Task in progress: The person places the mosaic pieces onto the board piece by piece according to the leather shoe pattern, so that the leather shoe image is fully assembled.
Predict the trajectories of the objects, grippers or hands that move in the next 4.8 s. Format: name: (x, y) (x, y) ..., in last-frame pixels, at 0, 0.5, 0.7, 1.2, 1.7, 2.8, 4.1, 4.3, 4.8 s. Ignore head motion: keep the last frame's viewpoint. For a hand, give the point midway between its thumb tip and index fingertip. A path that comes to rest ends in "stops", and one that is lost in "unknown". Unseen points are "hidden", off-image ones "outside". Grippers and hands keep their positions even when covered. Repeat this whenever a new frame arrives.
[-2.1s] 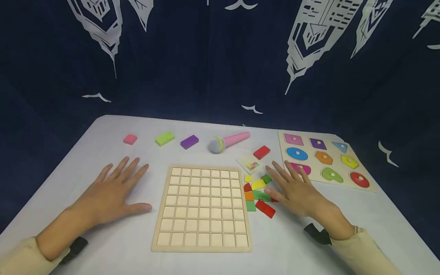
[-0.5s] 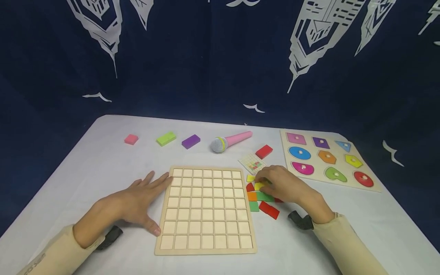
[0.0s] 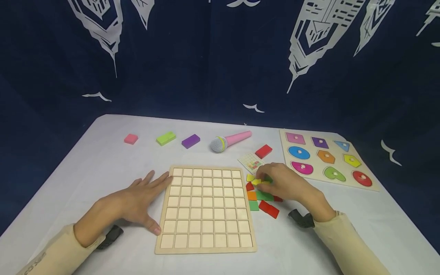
yellow curved mosaic tile: (256, 182) (238, 185) (228, 186) (197, 192) (187, 201) stops
right hand: (260, 186) (245, 189) (234, 189) (205, 192) (196, 201) (222, 195) (253, 180) (254, 181) (257, 183)

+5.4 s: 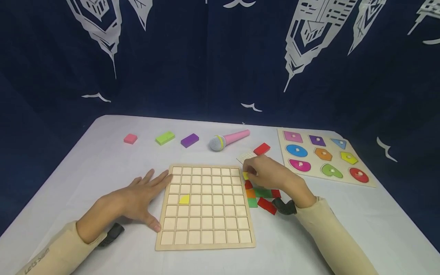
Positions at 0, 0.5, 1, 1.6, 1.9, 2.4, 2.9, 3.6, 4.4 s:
yellow curved mosaic tile: (246, 176) (218, 192) (207, 198) stops
yellow square mosaic tile: (265, 182) (265, 182) (265, 182) (265, 182) (265, 182) (265, 182) (265, 182) (263, 183) (222, 198)
right hand: (250, 178) (221, 191) (210, 196) (210, 202) (215, 212) (237, 196) (262, 184) (266, 185) (227, 200)

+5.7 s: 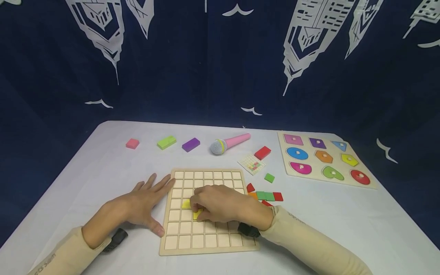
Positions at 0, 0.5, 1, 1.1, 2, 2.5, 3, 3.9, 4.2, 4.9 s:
orange square mosaic tile: (253, 196) (253, 196) (253, 196) (253, 196) (253, 196) (253, 197) (253, 197) (236, 196) (223, 202) (188, 210)
right hand: (203, 218) (219, 213) (248, 199) (253, 197) (259, 197) (258, 198) (259, 199) (244, 199) (230, 203) (194, 207)

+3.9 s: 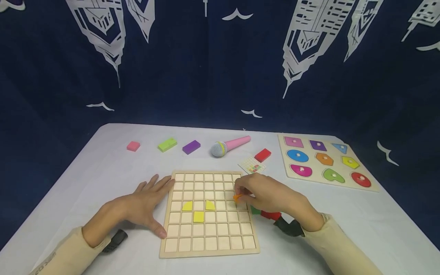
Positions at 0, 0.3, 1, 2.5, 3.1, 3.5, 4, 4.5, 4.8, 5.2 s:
orange square mosaic tile: (236, 198) (223, 205) (188, 212) (186, 218) stops
right hand: (244, 202) (230, 205) (194, 209) (195, 222) (203, 215) (240, 201) (260, 196) (266, 201) stops

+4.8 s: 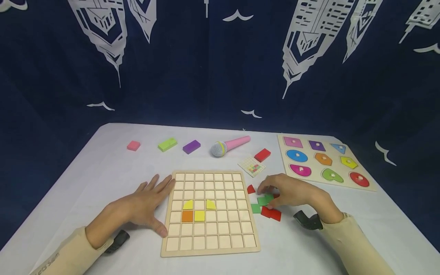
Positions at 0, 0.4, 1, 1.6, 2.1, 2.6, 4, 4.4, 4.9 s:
green square mosaic tile: (263, 201) (263, 201) (262, 201) (260, 195) (240, 200) (192, 227) (188, 228) stops
right hand: (267, 201) (267, 203) (266, 204) (262, 197) (243, 204) (198, 228) (256, 207) (276, 199) (278, 200)

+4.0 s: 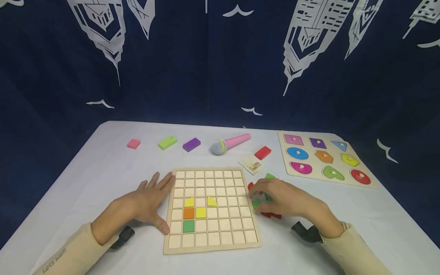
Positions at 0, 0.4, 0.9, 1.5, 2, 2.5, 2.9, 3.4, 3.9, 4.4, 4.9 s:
red square mosaic tile: hidden (277, 195) (277, 195) (274, 194) (246, 200) (221, 207) (209, 219) (205, 224) (205, 226) (202, 226) (201, 227)
right hand: (256, 206) (277, 197) (279, 199) (275, 197) (248, 203) (223, 211) (211, 222) (207, 229) stops

